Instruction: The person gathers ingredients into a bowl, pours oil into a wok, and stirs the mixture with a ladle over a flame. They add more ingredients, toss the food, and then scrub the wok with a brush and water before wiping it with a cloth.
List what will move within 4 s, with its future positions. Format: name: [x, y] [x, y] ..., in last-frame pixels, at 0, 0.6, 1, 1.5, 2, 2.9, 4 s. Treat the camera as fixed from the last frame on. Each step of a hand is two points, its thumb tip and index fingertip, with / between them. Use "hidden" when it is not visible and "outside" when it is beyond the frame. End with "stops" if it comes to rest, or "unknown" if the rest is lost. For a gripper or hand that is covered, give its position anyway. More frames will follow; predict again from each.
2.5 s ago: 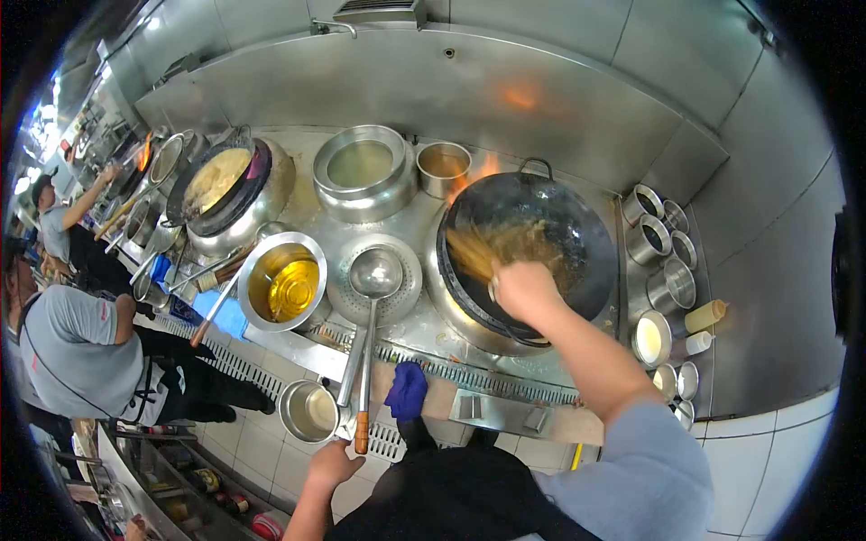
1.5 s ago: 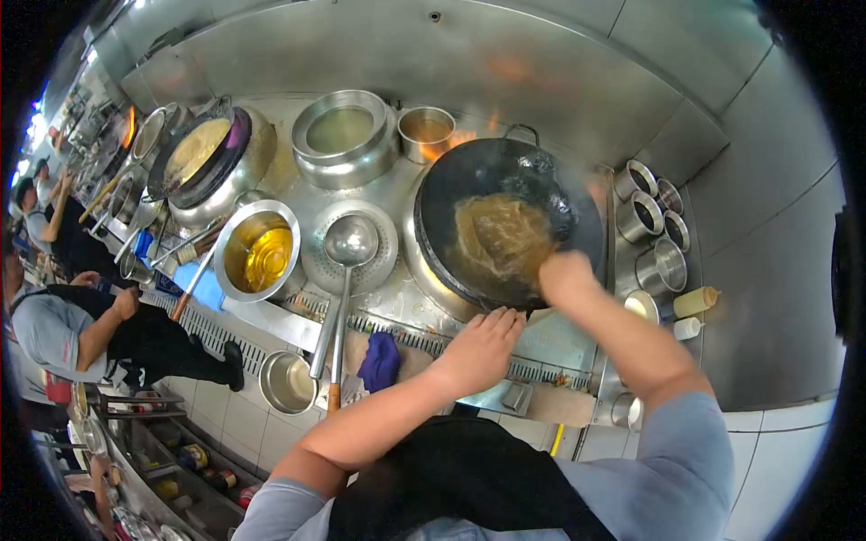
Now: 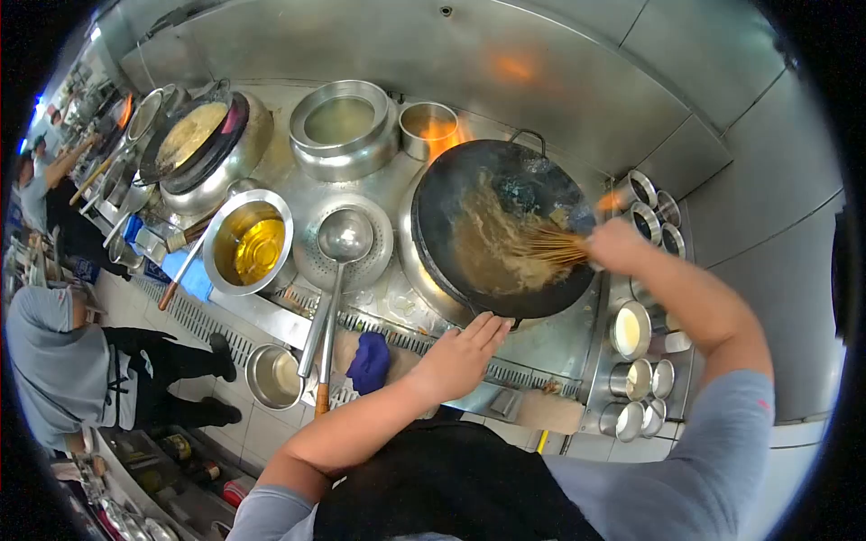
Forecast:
bamboo wok brush: [558, 245] [523, 206] [514, 201] [471, 224] [485, 270] [482, 262] [572, 254]
blue cloth: [368, 361] [368, 361] [368, 361] [368, 361] [372, 360] [374, 350] [413, 356]
left hand: [480, 365]/[502, 324] [463, 382]/[467, 344] [424, 395]/[420, 365] [387, 398]/[383, 373] [372, 388]/[369, 364] [383, 380]/[371, 357] [416, 345]/[432, 344]
right hand: [596, 250]/[584, 247] [551, 222]/[555, 220] [528, 226]/[529, 221] [492, 243]/[496, 238] [513, 284]/[518, 277] [509, 287]/[511, 285] [589, 279]/[590, 274]

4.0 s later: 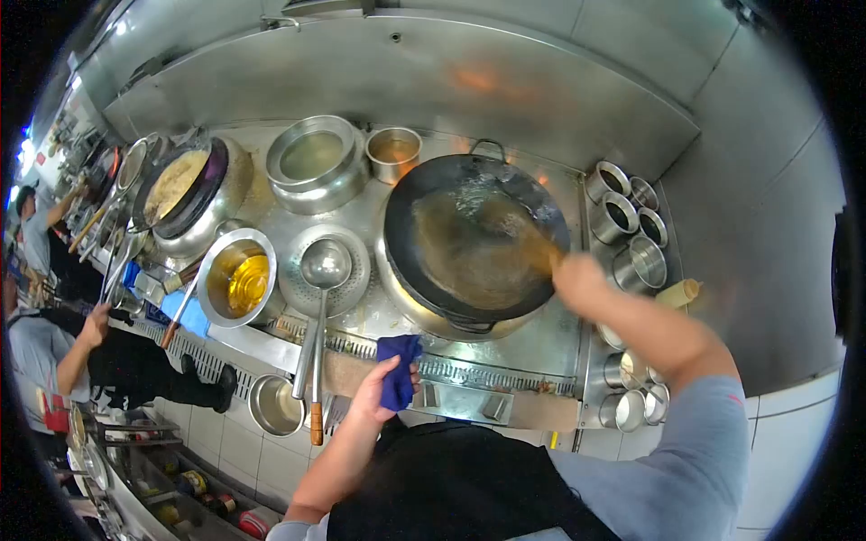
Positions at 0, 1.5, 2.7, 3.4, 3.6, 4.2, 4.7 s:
black wok: [476, 238] [476, 253] [534, 254] [479, 255] [481, 242] [474, 237] [475, 238]
bamboo wok brush: [540, 252] [567, 382] [559, 293] [639, 141] [623, 85] [478, 251] [505, 256]
blue cloth: [398, 369] [418, 363] [451, 366] [429, 359] [452, 336] [461, 344] [460, 341]
left hand: [394, 356]/[410, 355] [436, 347]/[434, 337] [480, 377]/[474, 357] [442, 337]/[442, 335] [458, 313]/[462, 312] [463, 320]/[467, 322] [463, 318]/[465, 322]
right hand: [560, 274]/[562, 268] [538, 416]/[545, 377] [523, 320]/[538, 289] [642, 188]/[654, 150] [618, 136]/[640, 106] [509, 267]/[497, 243] [531, 272]/[514, 250]

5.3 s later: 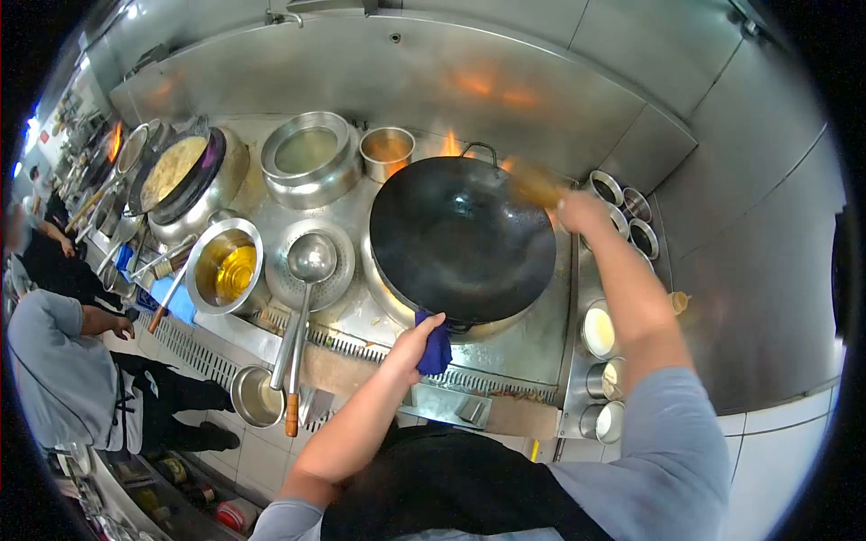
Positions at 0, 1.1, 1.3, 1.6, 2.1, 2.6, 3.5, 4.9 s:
bamboo wok brush: [541, 191] [535, 368] [527, 370] stops
blue cloth: [433, 344] [415, 383] [448, 413] [474, 409] [493, 407] [473, 406] [443, 409] [429, 416]
left hand: [441, 315]/[444, 326] [381, 346]/[444, 360] [428, 365]/[487, 396] [449, 430]/[457, 386] [449, 393]/[454, 387] [459, 413]/[451, 404] [454, 405]/[437, 397] [442, 419]/[422, 397]
right hand: [556, 212]/[561, 197] [528, 400]/[541, 363] [482, 422]/[473, 389] [489, 413]/[483, 397] [532, 417]/[525, 386] [509, 413]/[507, 399] [472, 391]/[458, 401] [441, 406]/[424, 404]

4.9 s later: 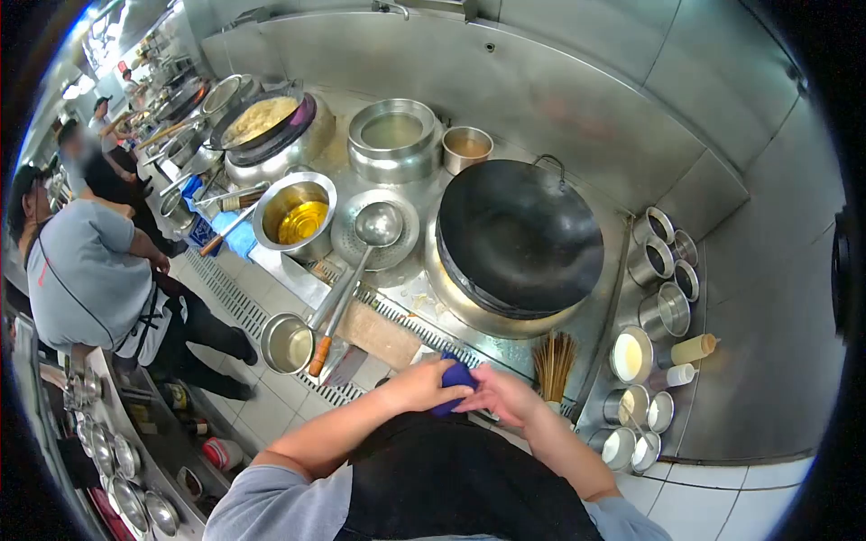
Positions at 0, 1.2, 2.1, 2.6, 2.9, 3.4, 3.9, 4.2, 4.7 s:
blue cloth: [455, 385] [378, 334] stops
steel ladle with wooden handle: [355, 277] [369, 276] [384, 56] [392, 127] [383, 145] [455, 153] [591, 246] [618, 343] [584, 383]
left hand: [467, 388]/[453, 366] [306, 340]/[324, 348] [262, 353]/[267, 353] [257, 349]/[261, 349] [262, 356]/[265, 355] [318, 338]/[323, 335] [416, 357]/[419, 351] [440, 359]/[441, 352] [459, 370]/[460, 363]
right hand: [470, 372]/[453, 370] [362, 325]/[360, 321] [360, 82]/[361, 88] [385, 153]/[386, 157] [385, 141]/[389, 144] [478, 170]/[467, 173] [588, 333]/[598, 308] [571, 437]/[596, 414] [553, 419]/[581, 401]

